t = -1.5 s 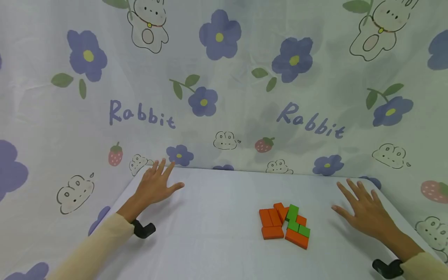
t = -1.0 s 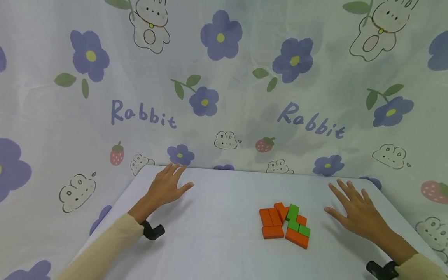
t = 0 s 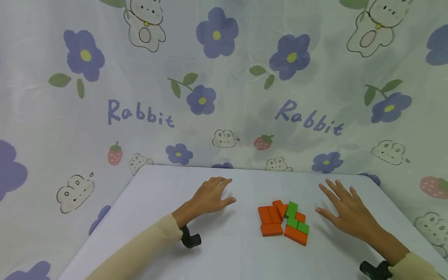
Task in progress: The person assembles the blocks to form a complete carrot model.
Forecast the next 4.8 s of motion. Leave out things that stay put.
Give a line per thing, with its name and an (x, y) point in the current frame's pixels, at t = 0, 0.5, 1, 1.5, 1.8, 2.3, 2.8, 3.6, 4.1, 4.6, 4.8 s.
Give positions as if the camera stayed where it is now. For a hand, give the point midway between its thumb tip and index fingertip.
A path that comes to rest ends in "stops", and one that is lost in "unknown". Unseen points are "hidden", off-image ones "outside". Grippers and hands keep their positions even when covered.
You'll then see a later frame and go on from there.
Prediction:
orange rectangular block: (265, 215) (265, 215) (265, 215) (264, 213) (264, 214) (254, 209) (227, 204) (217, 209) stops
left hand: (229, 191) (246, 199) (258, 210) (262, 216) (263, 217) (253, 212) (226, 206) (216, 212) stops
right hand: (318, 200) (310, 202) (302, 200) (294, 203) (290, 205) (280, 212) (276, 221) (268, 237) stops

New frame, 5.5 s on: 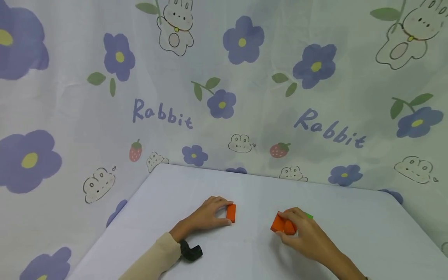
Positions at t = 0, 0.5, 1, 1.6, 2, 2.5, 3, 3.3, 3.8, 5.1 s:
orange rectangular block: (278, 223) (255, 213) (243, 211) (240, 214) stops
right hand: (274, 229) (251, 216) (239, 213) (235, 218) (235, 217) (236, 216) (236, 216) (236, 219) (236, 217) (285, 226)

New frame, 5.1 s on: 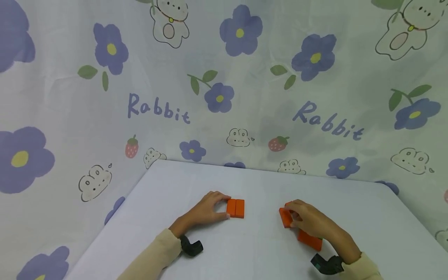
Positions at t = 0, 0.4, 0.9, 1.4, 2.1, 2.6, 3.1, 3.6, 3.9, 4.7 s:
orange rectangular block: (286, 218) (286, 217) (285, 218) (285, 217) (270, 218) (262, 217) (262, 216) (257, 205) (252, 204) (249, 209)
right hand: (285, 220) (284, 222) (283, 224) (285, 226) (265, 221) (260, 220) (259, 218) (256, 208) (250, 207) (247, 212)

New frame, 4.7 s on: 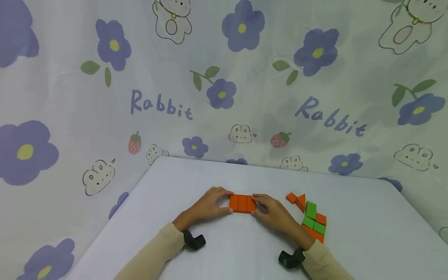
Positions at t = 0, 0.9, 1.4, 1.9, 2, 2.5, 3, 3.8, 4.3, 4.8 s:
small orange cube: (321, 219) (321, 219) (321, 219) (321, 219) (321, 219) (322, 219) (321, 218) (323, 215) (312, 204) (269, 204)
right hand: (248, 207) (248, 209) (255, 202) (317, 208) (322, 215) (320, 221) (320, 221) (323, 218) (313, 207) (267, 207)

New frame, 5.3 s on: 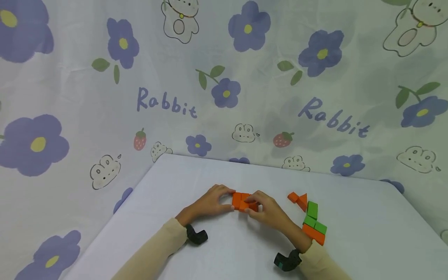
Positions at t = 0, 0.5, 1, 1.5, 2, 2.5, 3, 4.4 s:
small orange cube: (293, 198) (293, 198) (293, 198) (293, 198) (293, 198) (293, 198) hidden (262, 204)
right hand: (241, 209) (238, 215) (237, 216) (237, 216) (238, 217) (239, 218) (274, 192) (256, 208)

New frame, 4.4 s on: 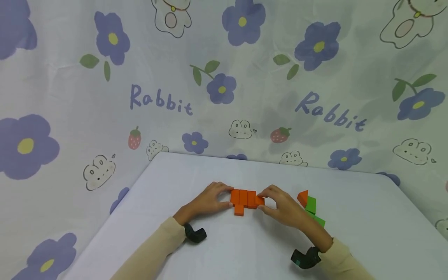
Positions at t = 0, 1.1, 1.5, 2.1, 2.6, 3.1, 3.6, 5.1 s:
small orange cube: (260, 201) (248, 210) stops
right hand: (254, 205) (243, 213) (243, 213) (240, 214) (240, 213) (240, 212) (280, 210) (314, 239)

